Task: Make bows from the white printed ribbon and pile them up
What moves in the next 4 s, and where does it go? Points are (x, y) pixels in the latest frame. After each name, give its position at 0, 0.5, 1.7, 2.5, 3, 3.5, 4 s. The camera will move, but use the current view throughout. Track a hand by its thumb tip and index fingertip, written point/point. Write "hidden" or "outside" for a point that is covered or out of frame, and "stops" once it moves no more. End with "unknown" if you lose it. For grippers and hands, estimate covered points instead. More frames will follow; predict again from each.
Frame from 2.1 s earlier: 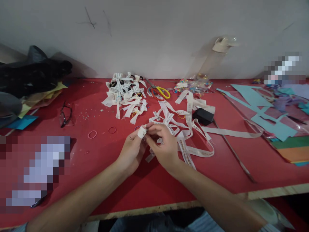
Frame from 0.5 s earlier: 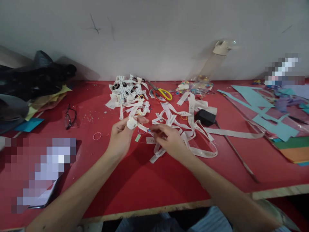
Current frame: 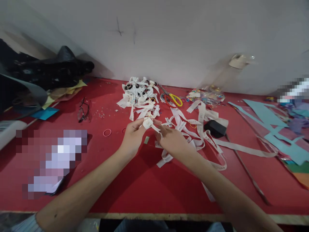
white ribbon bow: (148, 123) (146, 122) (146, 122) (150, 129) (144, 124) (139, 119) (157, 136)
scissors with red and yellow handles: (170, 97) (170, 97) hidden (175, 173) (174, 177) (171, 194) (177, 168)
left hand: (152, 120)/(158, 120) (150, 118)/(156, 119) (150, 119)/(157, 117) (152, 127)/(162, 123) (148, 122)/(157, 118) (143, 117)/(151, 113) (160, 135)/(172, 131)

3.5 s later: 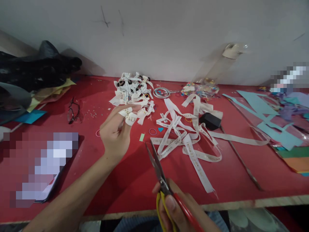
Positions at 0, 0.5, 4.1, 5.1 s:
white ribbon bow: (129, 117) (150, 133) (147, 128) (145, 122)
scissors with red and yellow handles: (167, 190) (171, 164) hidden hidden
left hand: (133, 115)/(142, 109) (153, 132)/(164, 127) (150, 127)/(156, 124) (150, 122)/(152, 119)
right hand: (162, 193)/(153, 194) (171, 160)/(157, 166) unknown

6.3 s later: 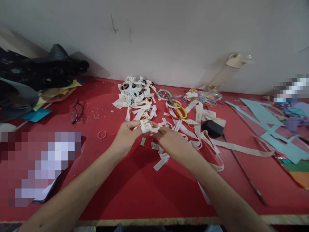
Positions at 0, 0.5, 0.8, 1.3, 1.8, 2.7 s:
white ribbon bow: (146, 127) (143, 123) (145, 125) (147, 126) (149, 128) (154, 137)
left hand: (152, 126)/(154, 125) (148, 121)/(150, 123) (151, 123)/(150, 130) (153, 127)/(157, 126) (154, 128)/(156, 123) (158, 136)/(163, 131)
right hand: (161, 138)/(155, 137) (161, 136)/(156, 136) (160, 130)/(157, 128) (158, 131)/(156, 127) (155, 134)/(158, 128) (161, 142)/(163, 136)

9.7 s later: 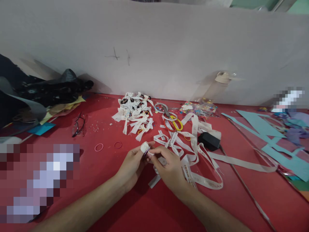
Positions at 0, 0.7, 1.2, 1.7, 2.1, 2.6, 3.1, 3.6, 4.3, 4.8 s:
pink elastic hair tie: (148, 153) (150, 152) (148, 151) (148, 150) (148, 150) (149, 150) (153, 150) stops
left hand: (151, 146)/(154, 143) (151, 145)/(154, 141) (149, 145)/(153, 140) (149, 144)/(154, 143) (149, 145)/(153, 142) (148, 143)/(152, 142) (152, 147)/(155, 142) (153, 150)/(156, 145) (153, 150)/(156, 148) (154, 153)/(150, 159)
right hand: (152, 154)/(149, 154) (155, 151)/(151, 149) (154, 152)/(150, 152) (155, 151)/(147, 148) (153, 153)/(149, 152) (154, 153)/(150, 155) (157, 149)/(155, 150) (160, 149)/(156, 149) (160, 149)/(157, 148) (160, 147)/(159, 147)

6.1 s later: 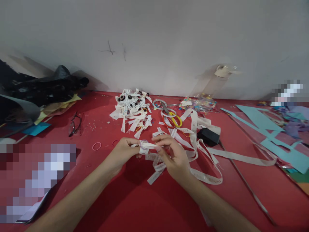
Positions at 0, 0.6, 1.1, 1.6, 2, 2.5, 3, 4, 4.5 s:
white ribbon bow: (144, 148) (142, 148) (143, 145) (144, 143) (140, 140) (140, 142) (142, 145) (141, 142) (140, 142)
left hand: (148, 149)/(147, 153) (147, 148)/(148, 148) (150, 142)/(153, 147) (149, 142)/(153, 147) (146, 139)/(149, 141) (144, 141)/(151, 142) (148, 144)/(148, 147) (147, 141)/(150, 139) (145, 141)/(149, 138)
right hand: (158, 147)/(157, 147) (155, 150)/(152, 152) (160, 143)/(157, 144) (158, 146)/(156, 147) (151, 152)/(147, 155) (143, 157)/(137, 156) (149, 155)/(145, 156) (147, 153)/(142, 154) (145, 154)/(141, 156)

